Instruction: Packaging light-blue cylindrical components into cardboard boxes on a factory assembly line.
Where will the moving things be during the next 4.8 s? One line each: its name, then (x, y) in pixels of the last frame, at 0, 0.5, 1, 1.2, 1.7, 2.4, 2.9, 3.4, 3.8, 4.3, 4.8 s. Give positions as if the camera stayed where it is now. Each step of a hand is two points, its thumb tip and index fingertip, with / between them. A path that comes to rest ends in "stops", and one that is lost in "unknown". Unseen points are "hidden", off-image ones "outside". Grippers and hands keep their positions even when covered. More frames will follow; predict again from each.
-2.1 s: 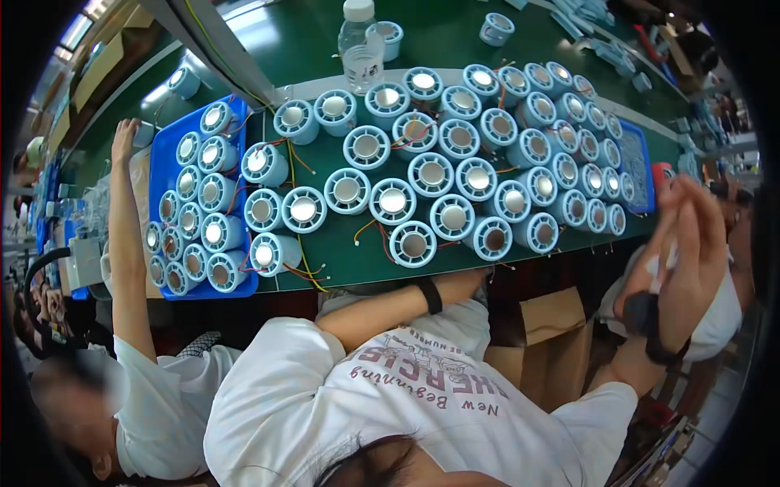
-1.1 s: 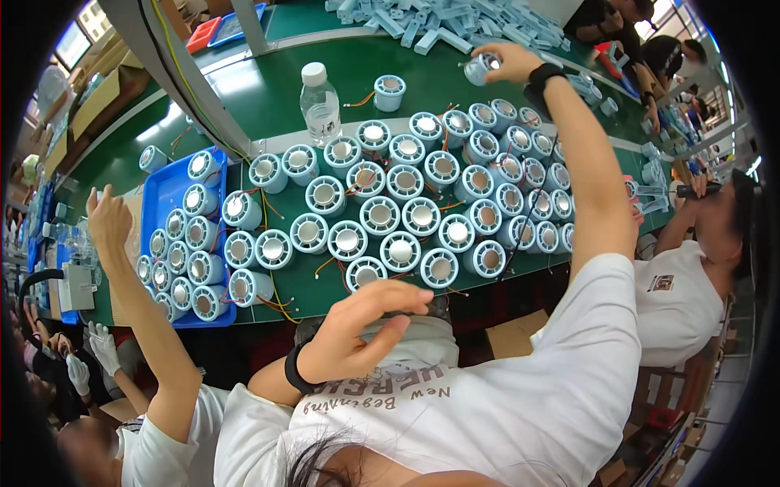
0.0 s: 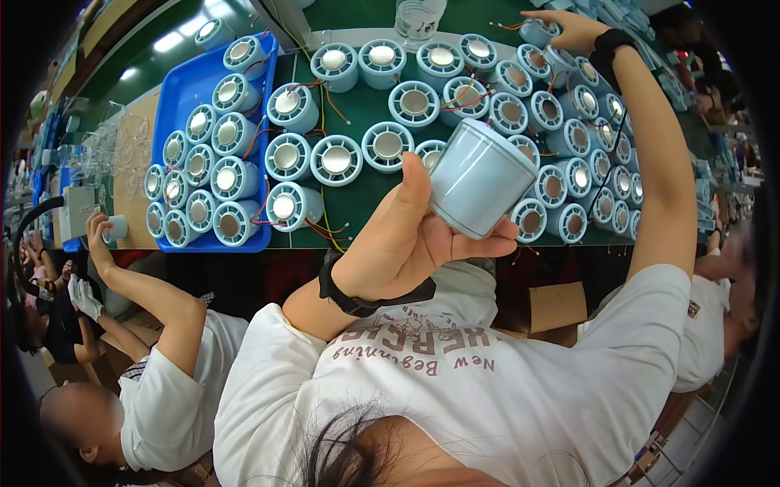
light-blue cylindrical component: (481, 179) (476, 193) (499, 249) (530, 309) (545, 328) (513, 346) (555, 343) (550, 322) (551, 332) stops
light-blue cylindrical component: (537, 29) (557, 34) (620, 114) (599, 240) (607, 321) (569, 310) (555, 306) stops
light-blue cylindrical component: hidden (535, 28) (535, 28) (535, 28) (535, 28) (535, 28) (535, 28) (535, 28) (535, 28) (535, 28) (546, 12)
left hand: (389, 145)/(499, 169) (444, 179)/(460, 121) (517, 295)/(518, 199) (524, 355)/(576, 267) (532, 361)/(580, 316) (501, 355)/(536, 352) (537, 355)/(580, 330) (519, 334)/(529, 339) (511, 333)/(529, 341) (540, 343)/(569, 322) (499, 303)/(530, 290)
right hand: (550, 49)/(511, 1) (565, 47)/(546, 18) (641, 125)/(621, 93) (621, 215)/(603, 215) (608, 322)/(600, 319) (556, 308)/(558, 310) (547, 347)/(554, 335) (544, 315)/(541, 324) (537, 410)/(541, 399) (653, 409)/(688, 370) (562, 31)/outside

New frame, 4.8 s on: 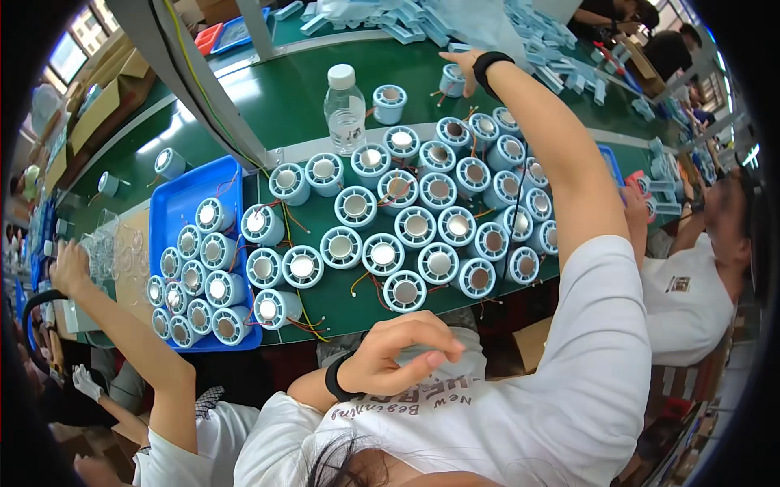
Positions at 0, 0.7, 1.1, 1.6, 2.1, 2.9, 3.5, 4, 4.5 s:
light-blue cylindrical component: (453, 80) (411, 271) (370, 306) (431, 342) (457, 394) (436, 347) (492, 325) (499, 326) (536, 369)
light-blue cylindrical component: (389, 103) (389, 103) (434, 106) (448, 201) (485, 322) (520, 350) (563, 386) (552, 372) (549, 376)
left hand: (439, 360)/(459, 344) (434, 288)/(368, 218) (391, 344)/(353, 258) (438, 361)/(434, 309) (461, 423)/(486, 369) (376, 324)/(486, 313) (496, 302)/(533, 304) (515, 319)/(536, 306) (549, 331)/(549, 361)
right hand: (472, 93)/(442, 60) (414, 296)/(384, 249) (437, 116)/(420, 91) (447, 195)/(445, 166) (490, 289)/(505, 303) (538, 370)/(516, 321) (556, 390)/(572, 382) (541, 373)/(556, 376) (534, 395)/(564, 338)

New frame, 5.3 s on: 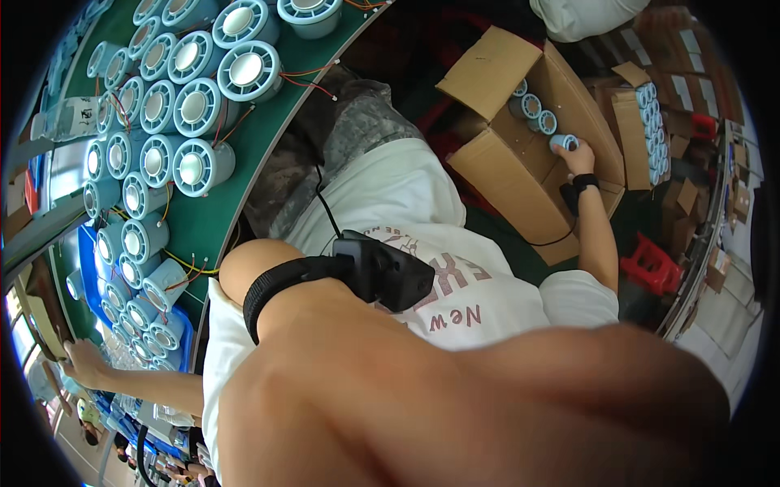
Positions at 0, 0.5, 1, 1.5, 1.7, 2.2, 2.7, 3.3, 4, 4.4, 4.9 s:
light-blue cylindrical component: (44, 322) (44, 322) (44, 322) (44, 322) hidden hidden (192, 257) (203, 269) (210, 203) (205, 170) (314, 125)
light-blue cylindrical component: (40, 223) (40, 223) (40, 223) (40, 223) (40, 223) (40, 223) (40, 223) hidden (215, 145) (264, 160) (581, 105)
right hand: (554, 145)/(568, 140) (569, 124)/(588, 116) unknown

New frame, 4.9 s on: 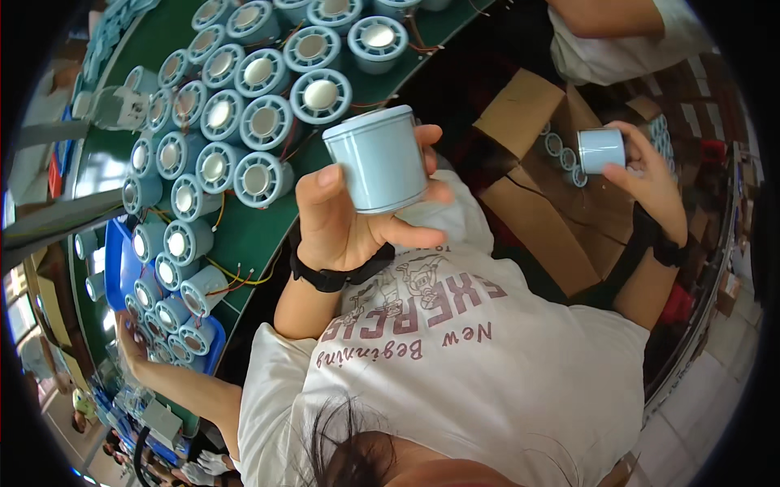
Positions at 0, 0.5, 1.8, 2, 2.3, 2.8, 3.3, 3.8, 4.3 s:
light-blue cylindrical component: (378, 158) (446, 145) (602, 171) (604, 209) (600, 205) (593, 220) stops
light-blue cylindrical component: (601, 150) (586, 191) stops
light-blue cylindrical component: (140, 83) (140, 83) (140, 83) (140, 83) hidden hidden hidden outside (268, 202)
left hand: (284, 156)/(421, 125) (496, 182)/(458, 106) (509, 181)/(508, 98) (493, 156)/(491, 101) (492, 156)/(496, 107) (471, 204)/(479, 144) (244, 298)/(220, 261) (234, 296)/(213, 264) (258, 275)/(139, 236)
right hand: (602, 176)/(604, 130) (575, 196)/(588, 194) (599, 181)/(613, 168) (599, 209)/(618, 208) (588, 207)/(607, 203) (601, 89)/(599, 54) outside outside (190, 305)/(146, 241)

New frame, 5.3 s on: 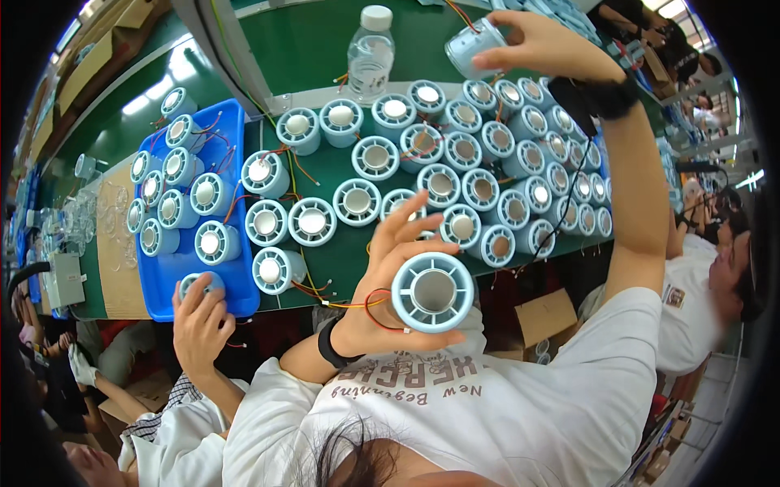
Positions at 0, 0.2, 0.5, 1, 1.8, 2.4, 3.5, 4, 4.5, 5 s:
light-blue cylindrical component: (431, 292) (485, 322) (497, 351) (498, 303) (538, 300) (545, 319) (533, 342) (532, 355) stops
light-blue cylindrical component: (475, 49) (533, 207) (541, 276) (557, 296) (539, 338) hidden (529, 327) hidden hidden hidden
light-blue cylindrical component: (178, 103) (178, 103) (178, 103) (178, 103) (178, 103) (178, 103) (178, 103) (178, 103) (406, 61) (540, 118)
left hand: (457, 329)/(457, 241) (495, 336)/(514, 278) (507, 375)/(547, 318) (475, 351)/(553, 275) (556, 315)/(543, 289) (558, 303)/(549, 318) (540, 320)/(539, 318) (525, 346)/(535, 338) (477, 343)/(500, 318) (483, 332)/(495, 271)
right hand: (478, 70)/(480, 35) (535, 213)/(536, 175) (552, 289)/(548, 253) (556, 323)/(565, 260) (533, 345)/(545, 329) (553, 340)/(573, 319) (520, 343)/(546, 337) (607, 213)/(599, 187) (423, 67)/(383, 44) (554, 160)/(523, 84)

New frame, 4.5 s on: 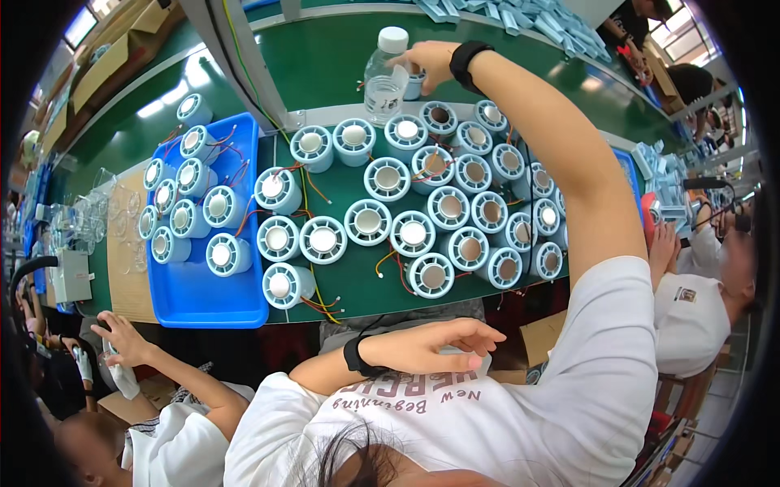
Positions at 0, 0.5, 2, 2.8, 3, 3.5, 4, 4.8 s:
light-blue cylindrical component: (412, 83) (547, 162) (536, 385) stops
light-blue cylindrical component: (193, 110) (193, 110) (193, 110) (193, 110) (193, 110) (193, 110) (335, 185) (555, 319)
left hand: (477, 362)/(500, 338) (483, 353)/(495, 295) (578, 466)/(562, 439) (538, 447)/(525, 428) (517, 424)/(508, 405) (468, 390)/(464, 367) (472, 339)/(474, 325) (545, 320)/(545, 296)
right hand: (428, 90)/(389, 66) (552, 187)/(524, 112) (530, 389)/(546, 379) (598, 337)/(616, 327) (616, 294)/(639, 259) (418, 39)/(385, 24) (420, 49)/(388, 23) (572, 356)/(579, 291)

